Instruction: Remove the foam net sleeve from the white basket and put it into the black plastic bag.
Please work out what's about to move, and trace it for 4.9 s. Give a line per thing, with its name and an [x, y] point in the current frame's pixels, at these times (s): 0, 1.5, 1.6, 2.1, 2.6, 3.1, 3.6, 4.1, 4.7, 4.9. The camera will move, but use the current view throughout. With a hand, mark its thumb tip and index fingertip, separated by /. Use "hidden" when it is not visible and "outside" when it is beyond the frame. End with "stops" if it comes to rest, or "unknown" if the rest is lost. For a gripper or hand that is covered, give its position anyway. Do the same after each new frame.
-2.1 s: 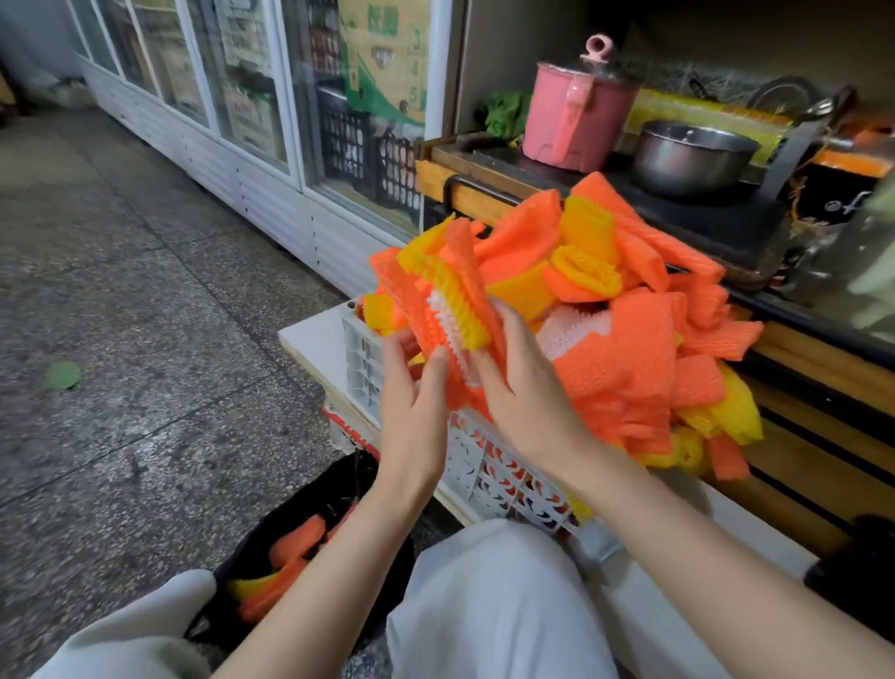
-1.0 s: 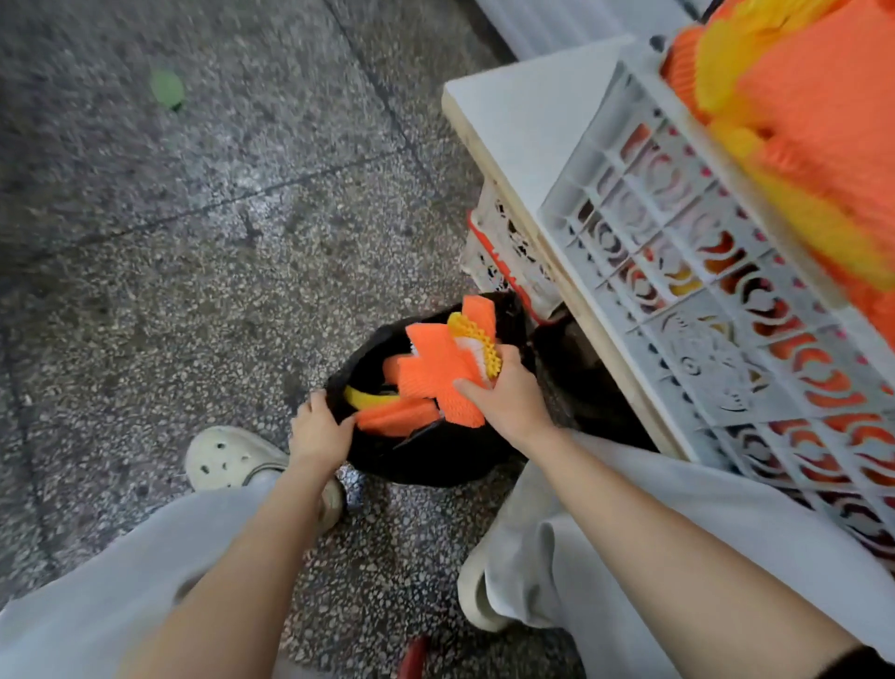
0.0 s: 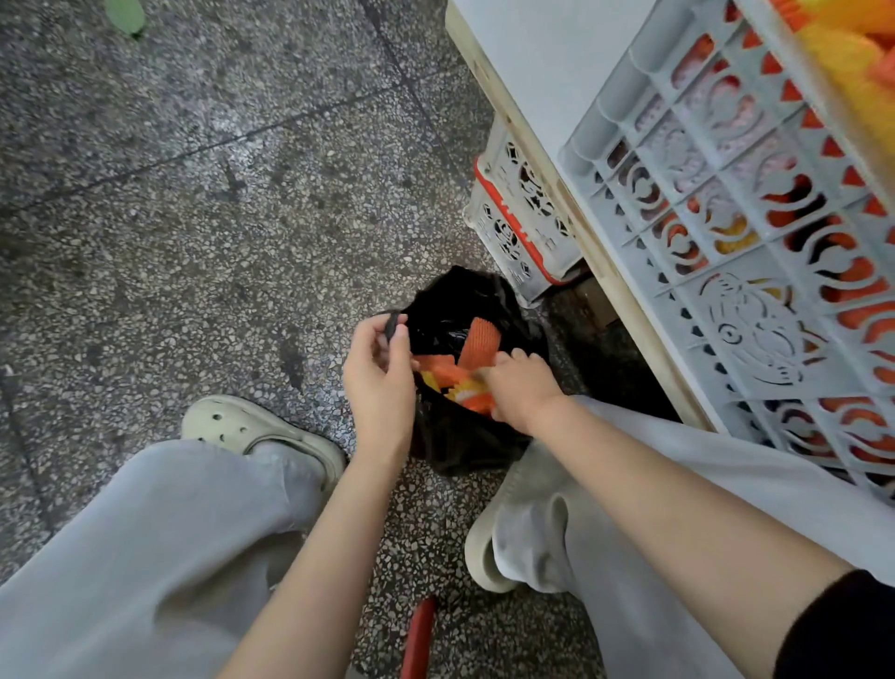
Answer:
black plastic bag: [464, 371] [423, 421] [423, 421] [423, 421] [423, 421] [423, 421] [423, 421] [423, 421] [423, 421] [403, 403]
bunch of orange, yellow and white foam sleeves: [459, 375] [368, 370] stops
bunch of orange foam sleeves: outside outside outside outside outside hidden hidden [523, 281] [454, 291] [437, 293]
crumpled yellow foam sleeves: outside outside outside outside outside hidden outside [477, 378] [422, 359] [405, 355]
white foam net sleeve: outside outside outside outside outside outside [601, 366] stops
left hand: [404, 326]/[413, 323] [826, 310]/[757, 267] outside outside outside unknown
right hand: [488, 397]/[476, 357] outside unknown

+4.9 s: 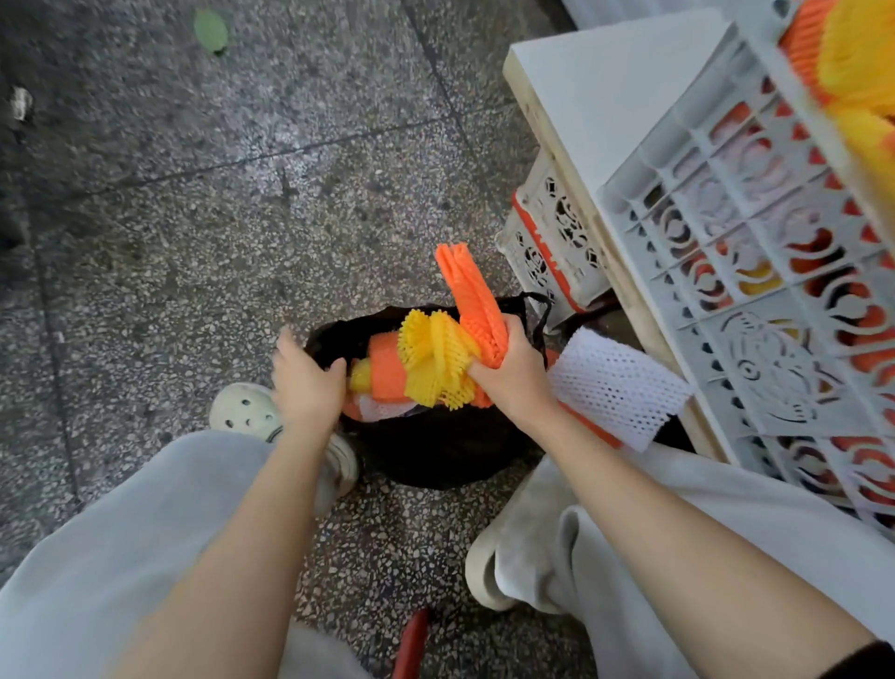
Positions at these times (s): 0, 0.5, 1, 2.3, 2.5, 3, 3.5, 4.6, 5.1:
black plastic bag: [427, 406] [431, 388] [406, 369] [349, 354] stops
bunch of orange foam sleeves: [473, 305] [442, 394] [380, 328] [405, 321] stops
crumpled yellow foam sleeves: [438, 358] [459, 436] [384, 386] [358, 368] stops
white foam net sleeve: [618, 388] [618, 388] [618, 388] [474, 397] [484, 391] [522, 342] [501, 321] [482, 285] [474, 279]
orange foam net sleeve: [590, 426] [590, 426] [590, 426] [590, 426] [590, 426] [590, 426] [532, 391] [504, 297] [501, 281]
orange foam net sleeve: [566, 368] [566, 368] [566, 368] [566, 368] [566, 368] [566, 368] [566, 368] [566, 368] [540, 385]
left hand: [334, 361]/[295, 336] [366, 326]/[373, 334] [343, 308]/[349, 298] [431, 407]/[441, 361] [434, 400]/[441, 371] [500, 353]/[476, 333] [476, 344]/[476, 343] [490, 310]/[473, 310] [477, 308]/[464, 299]
right hand: [467, 359]/[483, 317] [468, 423]/[472, 384] [397, 364]/[399, 331] [479, 418]/[483, 383] [486, 401]/[494, 391] [526, 346]/[521, 344] [537, 408]/[541, 387] [495, 315]/[497, 310] [552, 376]/[553, 356]

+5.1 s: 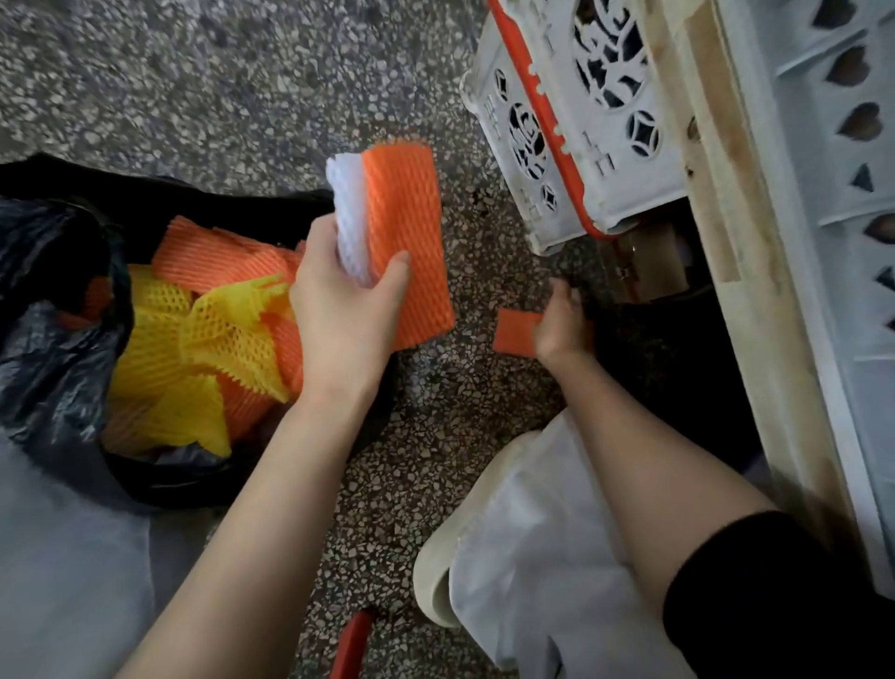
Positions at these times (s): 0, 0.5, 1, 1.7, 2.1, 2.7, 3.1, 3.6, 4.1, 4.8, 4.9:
black plastic bag: [168, 336] [168, 336] [168, 336] [156, 362] [187, 339] [162, 369] [222, 414] [362, 443] outside stops
white foam net sleeve: [350, 217] [339, 233] [318, 211] [104, 265] [234, 281] [239, 307] [325, 379] [450, 393] stops
orange foam net sleeve: [408, 241] [404, 259] [389, 239] [118, 298] [247, 317] [252, 341] [327, 341] [327, 341] hidden hidden hidden
orange foam net sleeve: [523, 333] [477, 382] [475, 327] [167, 283] [277, 307] [277, 341] [356, 326] [356, 326] hidden hidden hidden
left hand: [402, 250]/[374, 230] [393, 264]/[365, 246] [375, 256]/[345, 231] [197, 347]/[162, 317] [253, 344]/[211, 318] [258, 397]/[228, 358] [400, 425]/[367, 380] [367, 447]/[382, 426] unknown
right hand: [541, 319]/[546, 287] [487, 403]/[502, 361] [477, 323]/[484, 324] [317, 265]/[343, 234] [368, 279]/[373, 270] [355, 267]/[357, 293] [452, 284]/[459, 325] [612, 365]/[613, 343] unknown

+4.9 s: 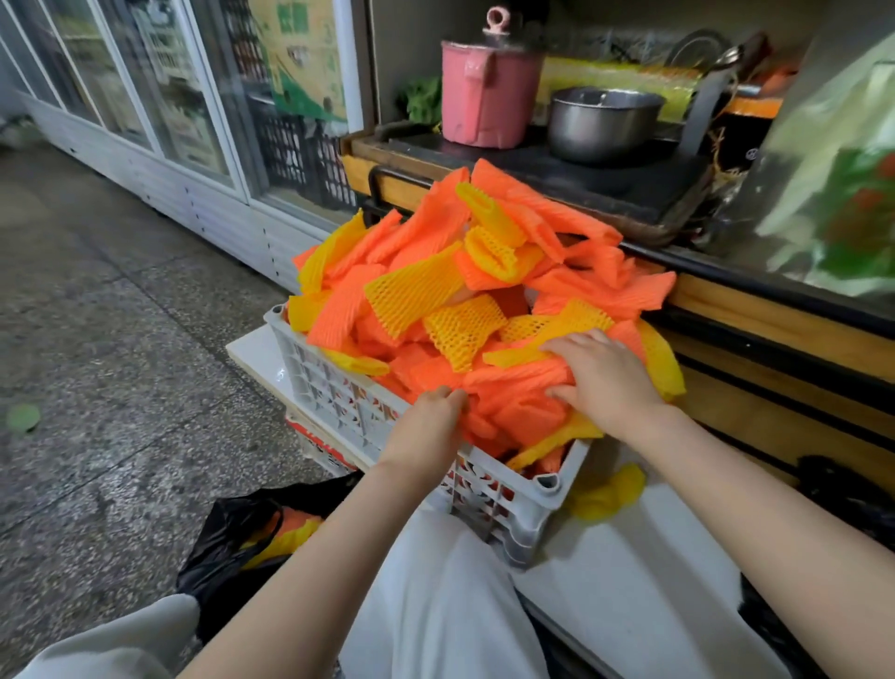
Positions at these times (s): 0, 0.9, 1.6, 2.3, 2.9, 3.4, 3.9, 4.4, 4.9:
black plastic bag: [266, 549] [266, 549] [266, 549] [266, 549] [266, 549] [266, 549] [266, 549] [231, 526] [202, 517]
bunch of orange foam sleeves with a yellow one: [538, 367] [466, 309] [458, 343] [408, 296] [279, 358] [231, 467] [289, 468] [324, 499] [259, 547]
handful of orange foam sleeves: [531, 207] [531, 207] [531, 207] [519, 208] [274, 289] [221, 445] [284, 451] [318, 478] [249, 530]
left hand: [459, 419]/[467, 404] [451, 335]/[432, 348] [467, 313]/[409, 301] [401, 263]/[357, 260] [245, 359]/[219, 366] [228, 487]/[243, 495] [251, 528]/[245, 509] [258, 527]/[256, 524] [173, 513]/[174, 516]
right hand: [540, 382]/[535, 333] [478, 359]/[512, 306] [524, 338]/[529, 293] [536, 250]/[553, 225] [300, 345]/[295, 301] [223, 515]/[266, 452] [284, 487]/[315, 450] [315, 513]/[344, 479] [263, 564]/[268, 520]

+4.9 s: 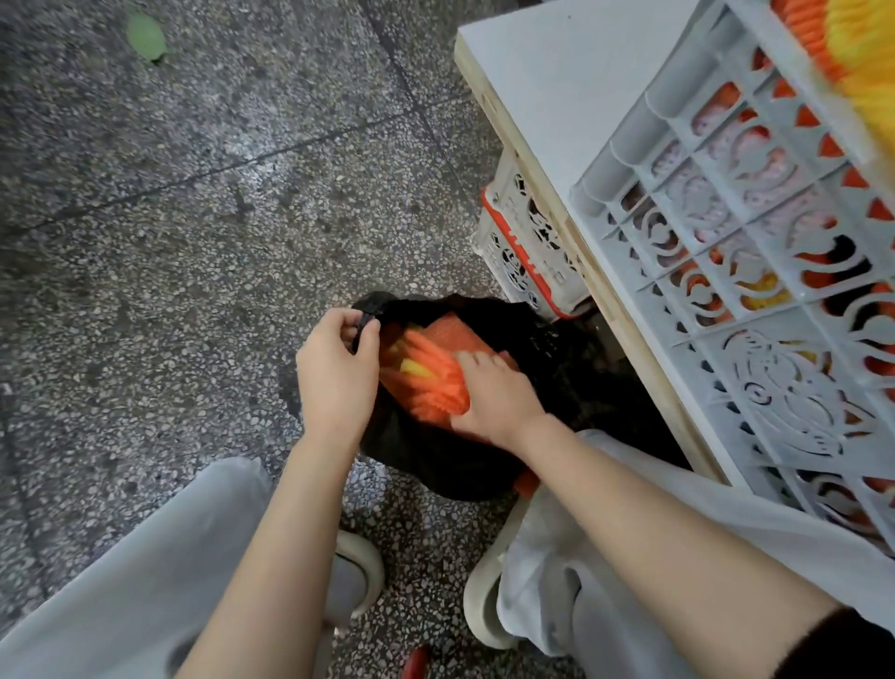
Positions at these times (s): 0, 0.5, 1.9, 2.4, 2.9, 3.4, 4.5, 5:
black plastic bag: [447, 395] [385, 336] [355, 331] stops
bunch of orange foam sleeves with a yellow one: [436, 375] [389, 344] [356, 310] stops
handful of orange foam sleeves: [442, 364] [386, 356] hidden hidden hidden hidden hidden hidden
orange foam net sleeve: [526, 483] hidden [510, 416] [503, 387] [507, 350] outside hidden hidden
left hand: [364, 315]/[362, 317] [338, 332]/[329, 323] [421, 395]/[429, 347] [427, 393]/[431, 346] [482, 393]/[457, 370] [638, 396]/[648, 426] outside outside
right hand: [446, 407]/[456, 350] [405, 375]/[390, 334] [520, 454]/[544, 417] [518, 404]/[533, 404] [516, 376]/[518, 375] [618, 459]/[618, 409] unknown

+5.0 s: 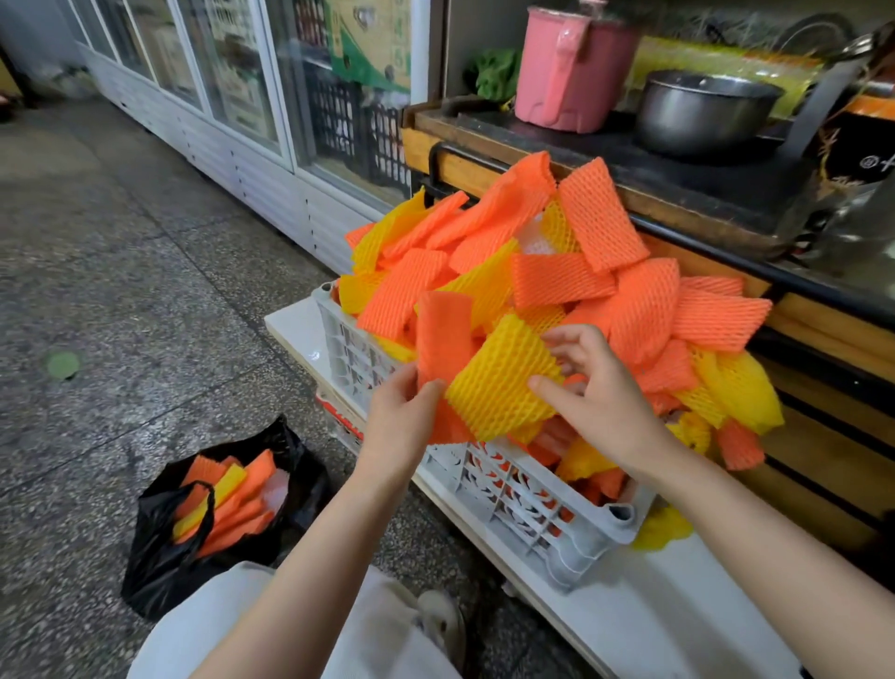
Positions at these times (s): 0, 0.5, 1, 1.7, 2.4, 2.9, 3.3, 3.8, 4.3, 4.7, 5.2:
black plastic bag: [221, 515] [221, 515] [221, 515] [221, 515] [221, 515] [221, 515] [221, 515] [221, 515] [213, 528] [218, 495] [239, 536]
orange foam net sleeve: [445, 357] [483, 313] [485, 306] [500, 312] [413, 321] [325, 303] [231, 340] [254, 384] [269, 461] hidden hidden
yellow foam net sleeves: [503, 378] [505, 386] [525, 372] [540, 376] [468, 371] [352, 381] [182, 408] [200, 425] [252, 498] [309, 519] [285, 521]
bunch of orange foam sleeves: [650, 308] [650, 308] [632, 317] [673, 319] [582, 318] [363, 324] [175, 400] [209, 425] [244, 495] [284, 522] [240, 523]
left hand: [440, 376]/[459, 379] [506, 361]/[493, 353] [510, 357]/[495, 353] [529, 362]/[509, 353] [463, 361]/[436, 356] [329, 362]/[343, 328] [201, 457]/[203, 413] [191, 496]/[188, 469] [237, 514]/[226, 496] [261, 445]/[265, 435] [188, 525]/[192, 514]
right hand: [523, 377]/[536, 340] [540, 372]/[528, 345] [614, 334]/[640, 290] [661, 345]/[718, 311] [584, 342]/[612, 310] [345, 409]/[419, 318] [206, 445]/[273, 386] [227, 437]/[265, 418] [264, 505]/[292, 469] [294, 518]/[313, 484] [277, 548]/[277, 501]

